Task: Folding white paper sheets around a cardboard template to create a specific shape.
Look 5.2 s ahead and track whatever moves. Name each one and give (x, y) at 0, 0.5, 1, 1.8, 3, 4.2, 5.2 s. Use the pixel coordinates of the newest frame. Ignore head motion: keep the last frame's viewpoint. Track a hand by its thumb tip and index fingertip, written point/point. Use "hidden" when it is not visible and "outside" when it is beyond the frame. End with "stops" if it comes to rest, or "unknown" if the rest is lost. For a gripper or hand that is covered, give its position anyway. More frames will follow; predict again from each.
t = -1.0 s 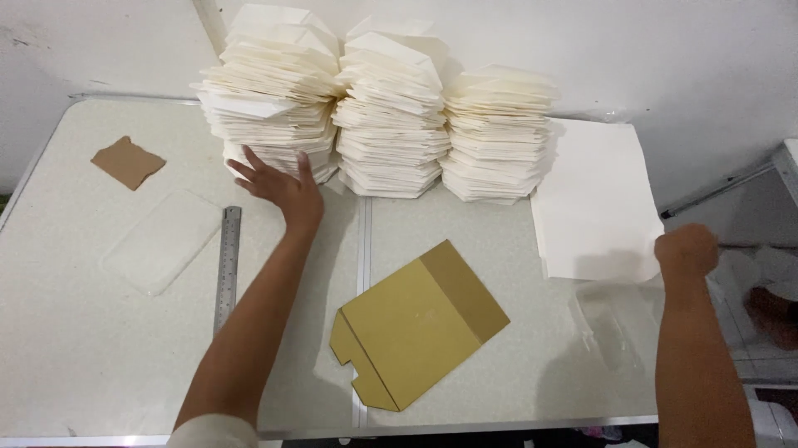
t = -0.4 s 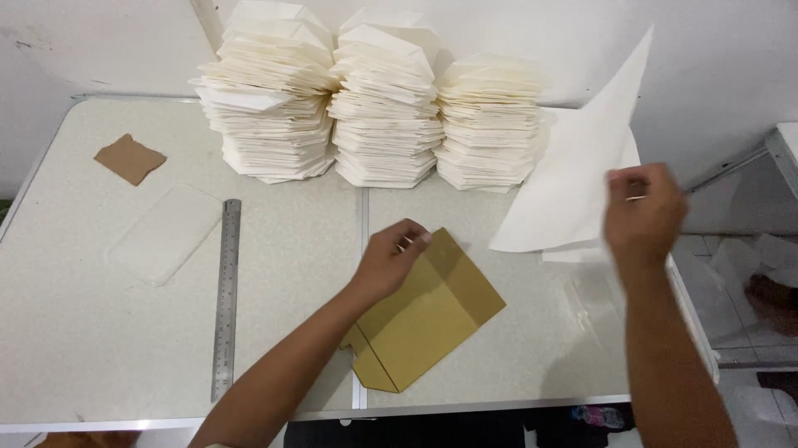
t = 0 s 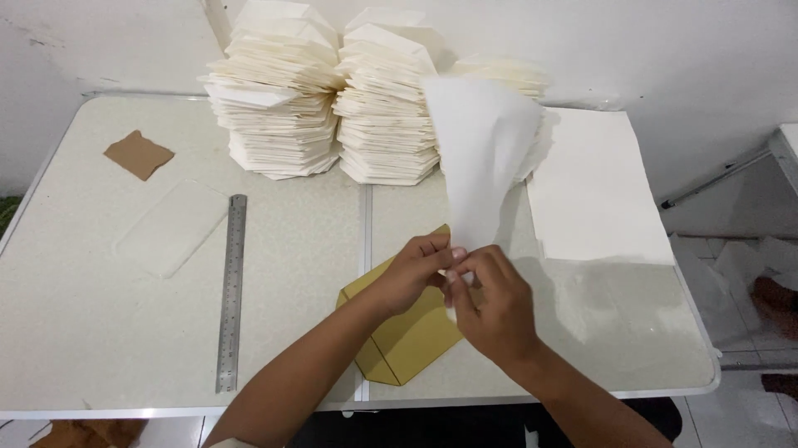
white paper sheet: (480, 168) (444, 202) (429, 203) (427, 210) (445, 286) (413, 225) (411, 226)
white paper sheet: hidden hidden hidden hidden (552, 257) (599, 190) (594, 186)
left hand: (469, 251)/(470, 265) (458, 291)/(468, 292) (455, 301)/(468, 297) (461, 302)/(459, 308) (412, 279)/(418, 277) (367, 256)/(371, 258) (369, 259)/(370, 260)
right hand: (454, 274)/(456, 279) (436, 313)/(468, 310) (438, 319)/(469, 319) (448, 310)/(470, 316) (610, 215)/(611, 215) (671, 221)/(680, 221) (656, 209)/(663, 218)

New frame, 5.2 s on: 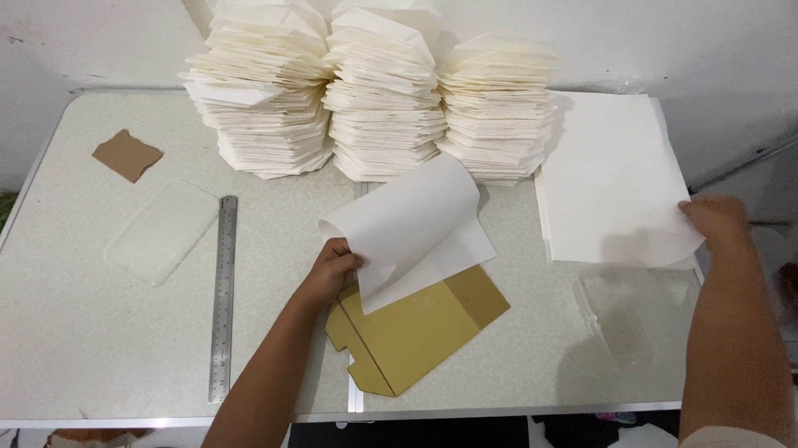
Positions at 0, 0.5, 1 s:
left hand: (365, 265)/(365, 267) (366, 266)/(371, 267) (375, 281)/(386, 270)
right hand: (679, 203)/(686, 213) (677, 189)/(711, 187) (469, 193)/(475, 186)

